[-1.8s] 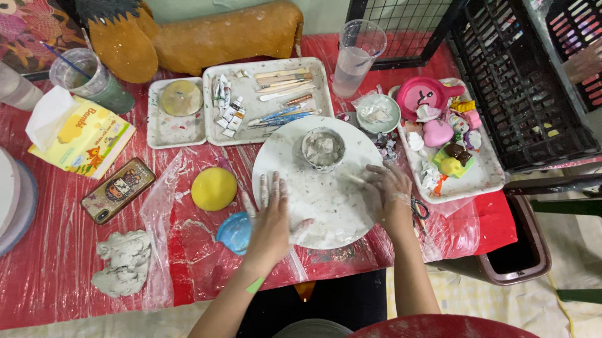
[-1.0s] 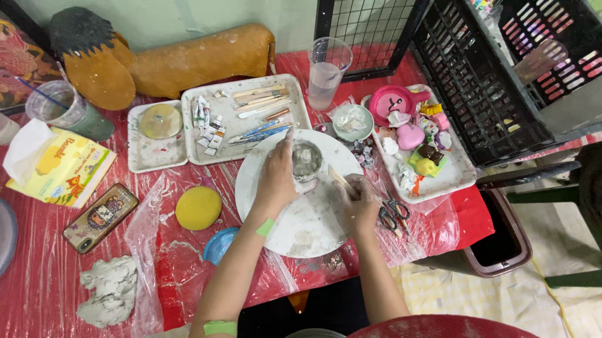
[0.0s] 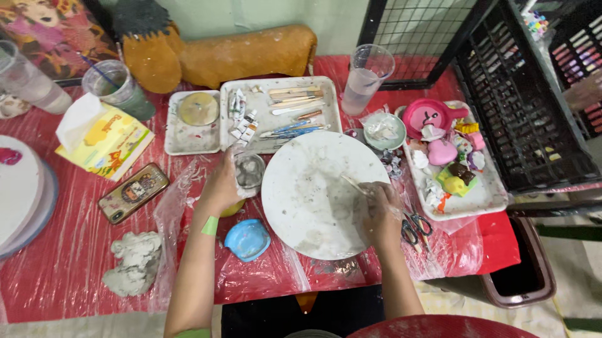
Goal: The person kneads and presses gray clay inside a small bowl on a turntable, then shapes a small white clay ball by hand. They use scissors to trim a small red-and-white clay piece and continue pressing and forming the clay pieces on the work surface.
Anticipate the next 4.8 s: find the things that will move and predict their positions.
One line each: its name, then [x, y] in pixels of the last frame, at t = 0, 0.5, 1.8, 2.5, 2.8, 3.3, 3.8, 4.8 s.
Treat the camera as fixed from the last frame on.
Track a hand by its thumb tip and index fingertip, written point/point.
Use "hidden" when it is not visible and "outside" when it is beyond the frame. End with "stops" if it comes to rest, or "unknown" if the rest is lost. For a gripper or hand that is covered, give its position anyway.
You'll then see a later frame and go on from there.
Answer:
blue plastic dish: [247, 239] [252, 239] [195, 144] stops
pink and white plastic dish with handle: [427, 118] [427, 118] [427, 118] [420, 119] [313, 173] [303, 209] [221, 222] [233, 241]
soft pink rubber mold: hidden hidden hidden hidden hidden [324, 194] [372, 163] [324, 195]
wooden clay knife: [360, 189] [355, 177] [367, 183] stops
left hand: [259, 189]/[237, 140] [247, 214]/[239, 204] [320, 110]/[316, 93] [394, 129]/[389, 100] [318, 173]/[311, 151] [300, 213]/[305, 181] [191, 213]/[210, 201] [309, 196]/[309, 191]
right hand: [364, 199]/[365, 187] [361, 191]/[365, 176] [406, 156]/[414, 142] [392, 147]/[437, 97] [327, 189]/[326, 182] [340, 158]/[335, 173] [411, 150]/[394, 158] [350, 196]/[352, 184]

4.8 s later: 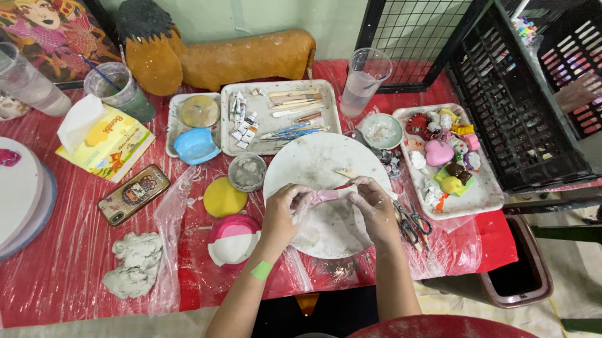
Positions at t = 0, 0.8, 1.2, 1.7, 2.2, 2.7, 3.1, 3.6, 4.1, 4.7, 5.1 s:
soft pink rubber mold: [325, 196] [326, 189] [325, 189] [327, 191] [334, 190] [334, 187] [337, 190] [341, 204] [427, 154] [400, 161] [400, 161]
small red-and-white clay piece: hidden [325, 198] [320, 199] [321, 202] [321, 202] [323, 203] [318, 205] [320, 211] [301, 208] [318, 201] [321, 204]
left hand: [311, 197]/[310, 192] [328, 209]/[323, 200] [324, 207]/[327, 202] [325, 209]/[325, 206] [322, 210]/[330, 203] [326, 213]/[332, 206] [316, 210]/[330, 207] [311, 209]/[328, 213] [292, 208]/[310, 214] [314, 207]/[319, 192] [318, 213]/[315, 190]
right hand: [350, 197]/[352, 185] [341, 205]/[340, 193] [337, 214]/[339, 207] [339, 216]/[341, 210] [345, 211]/[346, 204] [339, 215]/[343, 209] [344, 209]/[346, 206] [347, 214]/[347, 213] [416, 164]/[421, 162] [405, 176]/[412, 176] [340, 212]/[347, 210]

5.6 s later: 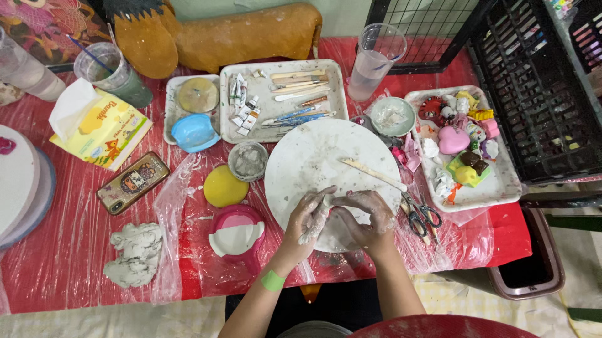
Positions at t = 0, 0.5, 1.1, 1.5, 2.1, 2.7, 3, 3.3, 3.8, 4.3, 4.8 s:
soft pink rubber mold: [410, 153] [410, 153] [410, 153] [410, 153] [410, 153] [416, 139] [417, 125] [423, 123] stops
left hand: [327, 209]/[334, 192] [326, 208]/[332, 196] [324, 209]/[334, 195] [327, 216]/[332, 194] [327, 212]/[324, 192] [324, 213]/[320, 196] [326, 213]/[321, 196] [327, 213]/[323, 197] [328, 214]/[322, 194] [326, 212]/[325, 188] [334, 213]/[329, 202]
right hand: [337, 211]/[349, 197] [335, 212]/[342, 200] [340, 208]/[355, 192] [343, 207]/[358, 194] [341, 212]/[347, 208] [416, 157]/[419, 156] [414, 152]/[421, 155] [410, 151]/[413, 148] [413, 157]/[417, 149] [347, 211]/[348, 202] [341, 220]/[343, 210]

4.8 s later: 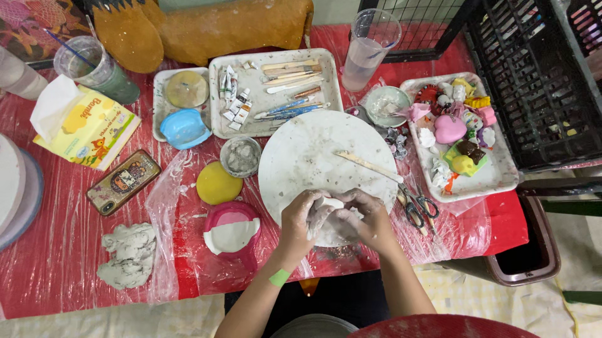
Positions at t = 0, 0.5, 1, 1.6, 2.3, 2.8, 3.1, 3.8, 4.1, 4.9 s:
small red-and-white clay piece: [331, 203] [328, 203] [328, 205] [332, 203] [335, 196] [339, 188] [334, 183] [334, 191] [327, 195] [317, 200]
left hand: [330, 207]/[326, 196] [320, 202]/[333, 191] [320, 202]/[333, 190] [319, 201]/[330, 193] [327, 184]/[330, 198] [335, 171]/[346, 184] [322, 170]/[339, 174] [324, 184]/[330, 185] [316, 185]/[328, 190] [317, 190]/[329, 183]
right hand: [339, 213]/[340, 203] [349, 204]/[342, 203] [344, 209]/[347, 205] [414, 162]/[423, 163] [345, 184]/[334, 188] [354, 176]/[347, 185] [350, 184]/[346, 180] [343, 197]/[345, 192] [339, 200]/[338, 195] [387, 174]/[385, 173]

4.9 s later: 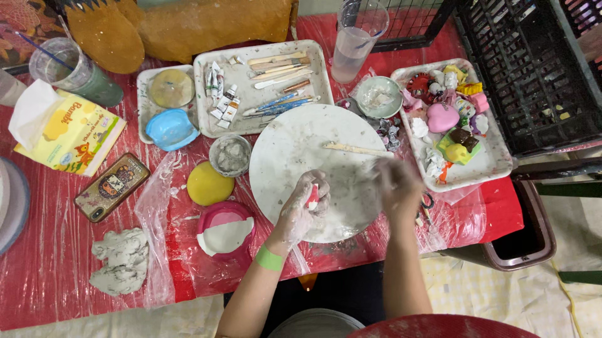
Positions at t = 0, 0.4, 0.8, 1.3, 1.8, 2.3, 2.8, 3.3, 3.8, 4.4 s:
small red-and-white clay piece: [311, 196] [316, 196] [317, 201] [327, 213] [318, 204] [332, 199] [322, 197] [332, 194] [334, 193] [321, 191]
left hand: [310, 186]/[323, 178] [309, 181]/[333, 176] [312, 182]/[333, 179] [325, 193]/[340, 192] [316, 185]/[334, 181] [329, 180]/[349, 175] [314, 184]/[333, 173] [331, 200]/[337, 170] [336, 200]/[337, 169] [321, 193]/[320, 171]
right hand: [381, 166]/[380, 165] [397, 154]/[402, 148] [329, 216]/[328, 199] [341, 203]/[344, 199] [395, 164]/[398, 154] [341, 221]/[342, 206] [393, 164]/[403, 145] [341, 203]/[362, 182] [345, 200]/[360, 177] [398, 161]/[405, 151]

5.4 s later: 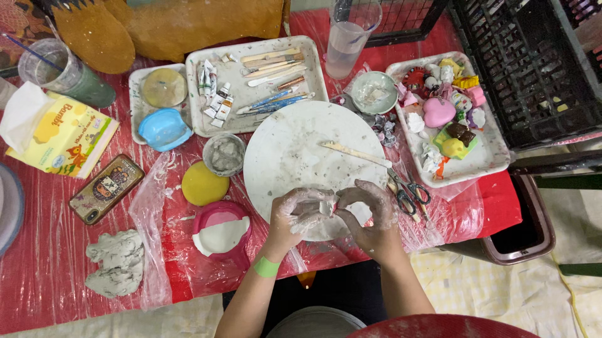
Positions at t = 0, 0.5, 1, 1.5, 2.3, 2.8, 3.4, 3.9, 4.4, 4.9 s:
small red-and-white clay piece: [327, 206] [330, 207] [330, 204] [334, 195] [331, 177] [358, 171] [337, 188] [297, 163] [305, 162] hidden
left hand: [326, 215]/[321, 197] [328, 215]/[324, 200] [325, 214]/[319, 193] [330, 206]/[329, 183] [328, 183]/[325, 167] [293, 188]/[314, 163] [326, 197]/[326, 180] [295, 170]/[291, 156] [302, 167]/[302, 150] [307, 186]/[289, 156]
right hand: [335, 213]/[359, 183] [342, 212]/[361, 177] [343, 212]/[364, 184] [339, 202]/[337, 186] [336, 186]/[337, 170] [359, 179]/[361, 166] [336, 196]/[339, 180] [373, 169]/[365, 162] [417, 144]/[417, 150] [352, 166]/[349, 155]

